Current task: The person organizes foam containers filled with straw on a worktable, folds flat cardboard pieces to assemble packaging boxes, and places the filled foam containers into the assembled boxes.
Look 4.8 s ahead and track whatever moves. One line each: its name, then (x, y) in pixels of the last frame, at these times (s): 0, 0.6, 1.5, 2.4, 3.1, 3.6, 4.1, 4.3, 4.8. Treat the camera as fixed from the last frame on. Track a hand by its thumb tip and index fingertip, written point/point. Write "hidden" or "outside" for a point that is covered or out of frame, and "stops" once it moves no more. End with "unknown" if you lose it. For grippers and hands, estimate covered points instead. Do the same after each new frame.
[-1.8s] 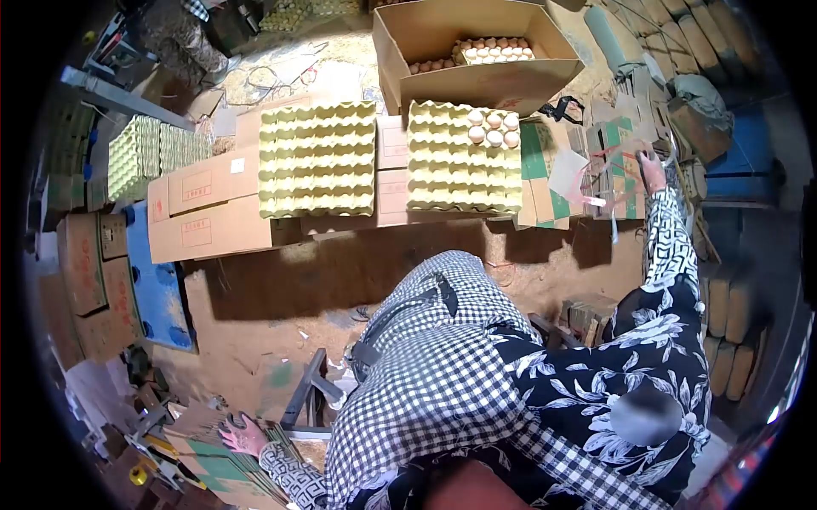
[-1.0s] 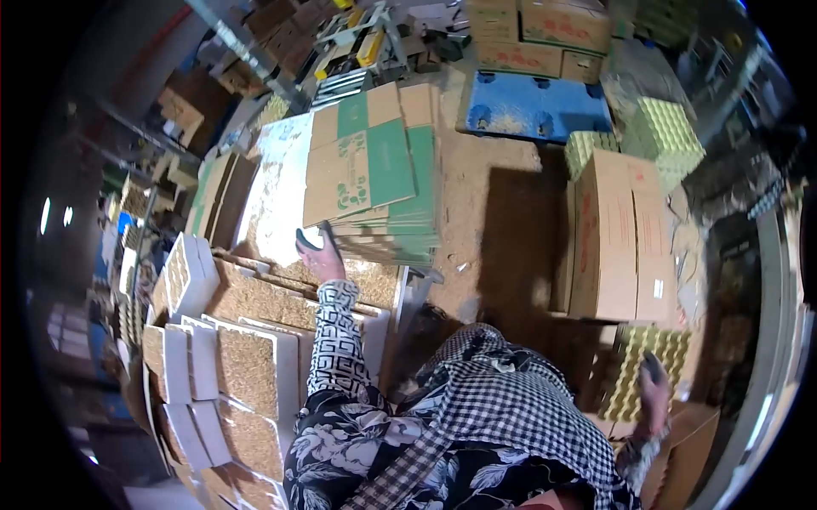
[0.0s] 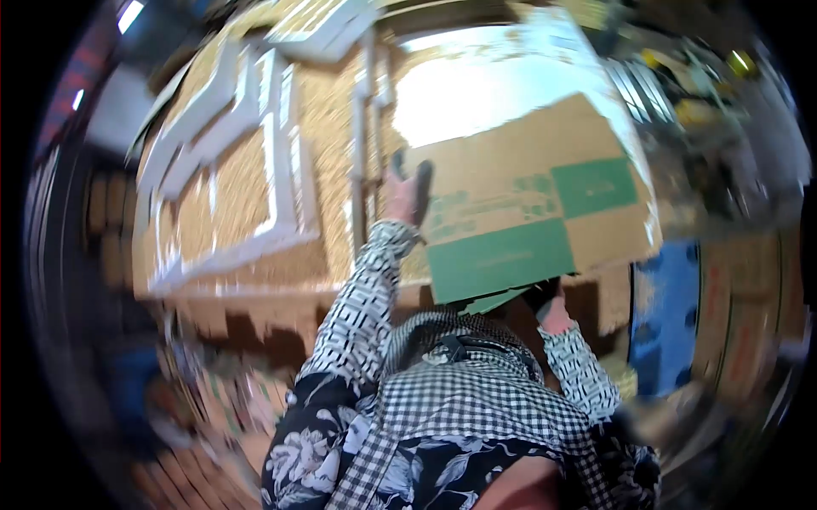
green and brown cardboard carton: (530, 198) (435, 243) stops
bunch of small colorful packets: hidden hidden (379, 274) (398, 255) (375, 256) (373, 254) (341, 368) (328, 345) (538, 265)
left hand: (426, 166)/(406, 154) (359, 386)/(357, 388) (410, 372)/(401, 376) (395, 377)/(391, 377) (391, 375)/(387, 374) (398, 377)/(394, 377) (381, 368)/(380, 370) (356, 376)/(357, 375) (310, 326)/(303, 315)
right hand: (554, 270)/(536, 266) (418, 334)/(415, 328) (390, 284)/(385, 267) (405, 255)/(405, 246) (379, 256)/(377, 251) (376, 255)/(376, 253) (344, 368)/(340, 362) (336, 349)/(327, 336) (538, 291)/(561, 278)

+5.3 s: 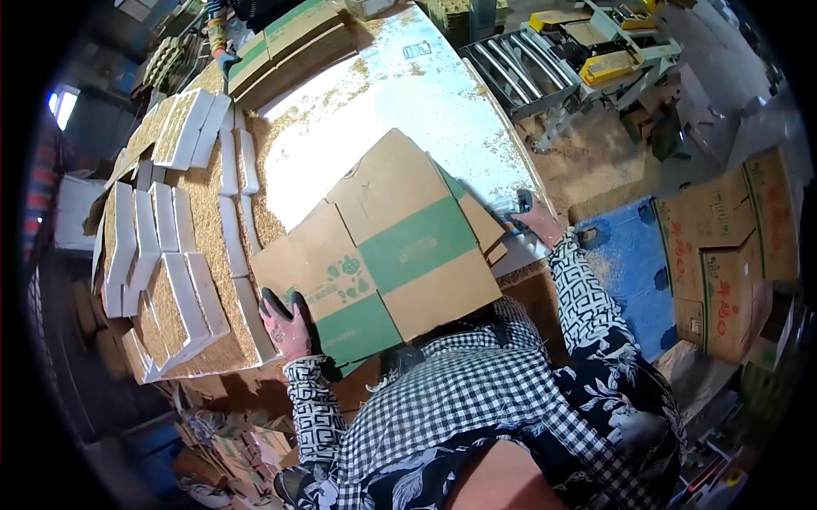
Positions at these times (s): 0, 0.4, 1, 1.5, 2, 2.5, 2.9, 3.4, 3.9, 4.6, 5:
green and brown cardboard carton: (379, 252) (376, 257) (346, 295) (352, 290) (362, 280) (362, 280) (362, 280) (362, 280) (362, 280) (362, 280) (352, 289)
bunch of small colorful packets: (513, 219) (511, 216) (491, 235) (468, 257) (491, 241) (487, 240) (484, 243) (488, 257) (488, 257) (485, 244) hidden
left hand: (298, 300)/(266, 294) (294, 301)/(262, 294) (271, 316)/(255, 309) (268, 320)/(252, 310) (275, 322)/(253, 317) (274, 322)/(253, 316) (274, 321)/(253, 316) (275, 323)/(254, 317) (275, 322)/(255, 316) (274, 324)/(251, 317) (257, 325)/(248, 318)
right hand: (518, 208)/(528, 190) (520, 245)/(519, 223) (409, 231)/(419, 209) (428, 269)/(441, 232) (502, 261)/(520, 248) (501, 272)/(508, 267) (484, 272)/(490, 263) (509, 266)/(503, 262) (513, 269)/(500, 268) (496, 264)/(508, 256) (401, 238)/(417, 208)

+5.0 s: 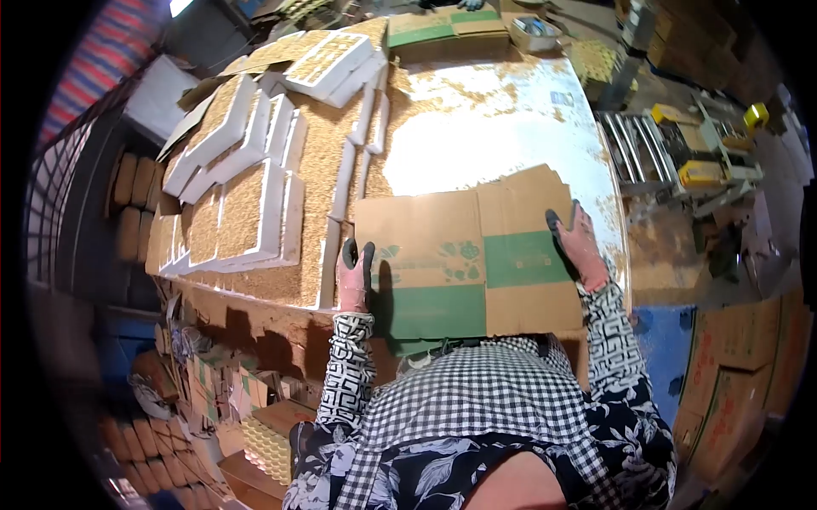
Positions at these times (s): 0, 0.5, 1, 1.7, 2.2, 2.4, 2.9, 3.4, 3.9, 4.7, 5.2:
green and brown cardboard carton: (470, 261) (462, 180) (494, 209) (516, 231) (489, 236) (482, 261) (478, 248) (473, 238) (459, 248) (489, 228) (489, 228)
white foam tray filled with straw: (249, 214) (249, 214) (249, 214) (249, 214) (249, 214) (249, 214) (249, 214) (244, 210) (264, 199) (465, 137) (523, 201)
left hand: (370, 246)/(356, 238) (273, 187)/(302, 176) (435, 317)/(450, 274) (369, 305)/(381, 230) (400, 248)/(375, 198) (383, 296)/(360, 243) (362, 253)/(365, 234) (242, 231)/(235, 259) (245, 257)/(250, 248) (337, 236)/(332, 190) (362, 225)/(354, 194)
right hand: (558, 221)/(576, 203) (623, 135)/(621, 117) (515, 161)/(548, 92) (605, 171)/(582, 144) (549, 185)/(529, 180) (536, 148)/(513, 153) (540, 155)/(528, 160) (484, 200)/(481, 148) (467, 194)/(457, 146) (590, 97)/(548, 83) (621, 192)/(595, 172)

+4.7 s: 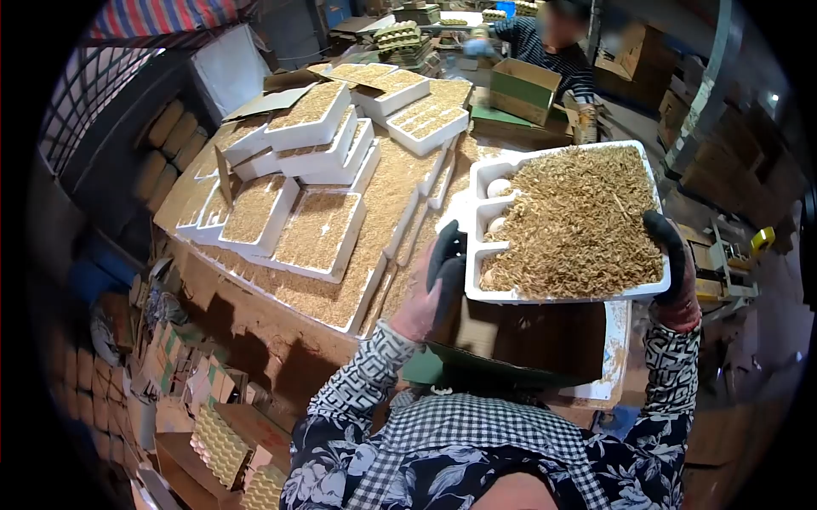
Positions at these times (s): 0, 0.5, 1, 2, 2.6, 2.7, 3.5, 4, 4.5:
bunch of small colorful packets: hidden hidden hidden hidden hidden hidden hidden (594, 362) (579, 371)
white foam tray filled with straw: (566, 223) (577, 281) (539, 285) (531, 304) stops
plain cardboard liner sheet: (274, 99) (274, 99) (274, 99) (267, 98) (274, 101) (266, 107) (324, 101) (488, 178) (518, 200)
left hand: (457, 267)/(454, 228) (454, 266)/(449, 238) (454, 276)/(452, 251) (301, 113)/(273, 97) (324, 115)/(301, 110) (325, 117)/(302, 109) (317, 119)/(327, 108) (436, 197)/(435, 182) (443, 219)/(431, 198)
right hand: (664, 222)/(640, 206) (656, 284)/(641, 269) (611, 291)/(601, 271) (541, 291)/(550, 284) (670, 276)/(665, 267) (682, 293)/(673, 288) (653, 361)/(648, 358) (607, 362)/(623, 346) (611, 350)/(617, 343)

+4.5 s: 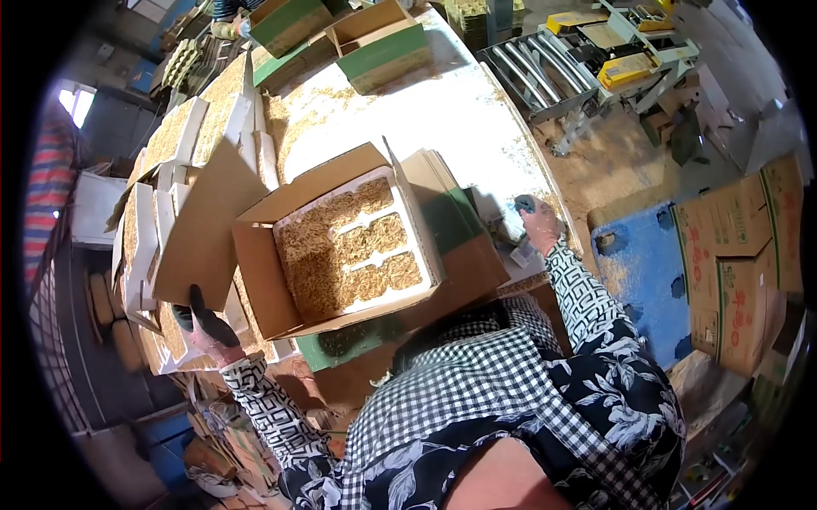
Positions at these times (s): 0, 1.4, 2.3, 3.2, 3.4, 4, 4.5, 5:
green and brown cardboard carton: (342, 242) (352, 254) (353, 228) (455, 105) stops
green and brown cardboard carton: (447, 255) (447, 255) (447, 255) (447, 255) (447, 255) (391, 265) (354, 242) (305, 276)
bunch of small colorful packets: (513, 240) hidden (538, 233) stops
plain cardboard liner sheet: (211, 227) hidden (441, 87) (441, 87) (441, 87) hidden hidden hidden
left hand: (192, 291)/(181, 279) (275, 261)/(234, 232) (304, 258)/(286, 236) (411, 162)/(414, 145) (407, 166)/(413, 154) (287, 286)/(258, 265) (213, 243)/(199, 223) (190, 338)/(183, 280)
right hand: (521, 211)/(525, 198) (372, 290)/(348, 253) (392, 226)/(416, 174) (485, 104)/(495, 86) (483, 110)/(495, 90) (396, 190)/(435, 147) (403, 90)/(449, 71) (317, 203)/(354, 84)

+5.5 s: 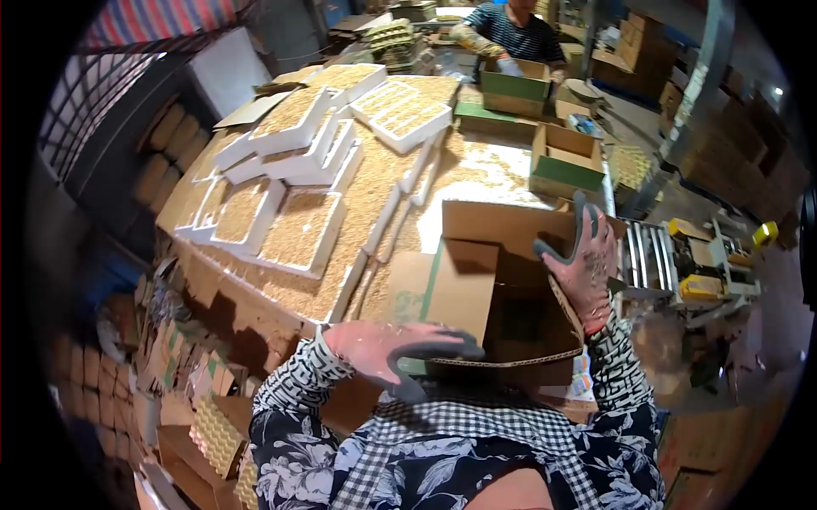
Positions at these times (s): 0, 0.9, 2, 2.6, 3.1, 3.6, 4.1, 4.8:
green and brown cardboard carton: (511, 293) (498, 268) (497, 291) stops
bunch of small colorful packets: (582, 376) (582, 376) (582, 376) (582, 376) hidden hidden hidden (574, 360)
white foam tray filled with straw: (300, 229) (300, 229) (416, 170) (525, 274) (507, 300) (495, 298) (486, 288) (486, 288)
plain cardboard liner sheet: (253, 110) (253, 110) (253, 110) (253, 110) (253, 110) (256, 110) (305, 111) (504, 215)
left hand: (412, 397)/(461, 341) (432, 267)/(421, 232) (335, 204)/(347, 191) (420, 241)/(422, 215) (328, 178)/(320, 166) (257, 126)/(246, 120) (289, 137)/(289, 123) (437, 245)/(450, 225)
right hand: (546, 254)/(586, 207) (578, 256)/(562, 254) (557, 193)/(531, 194) (609, 287)/(599, 268) (541, 294)/(557, 275) (523, 293)/(550, 259) (527, 274)/(554, 244) (584, 384)/(604, 375)

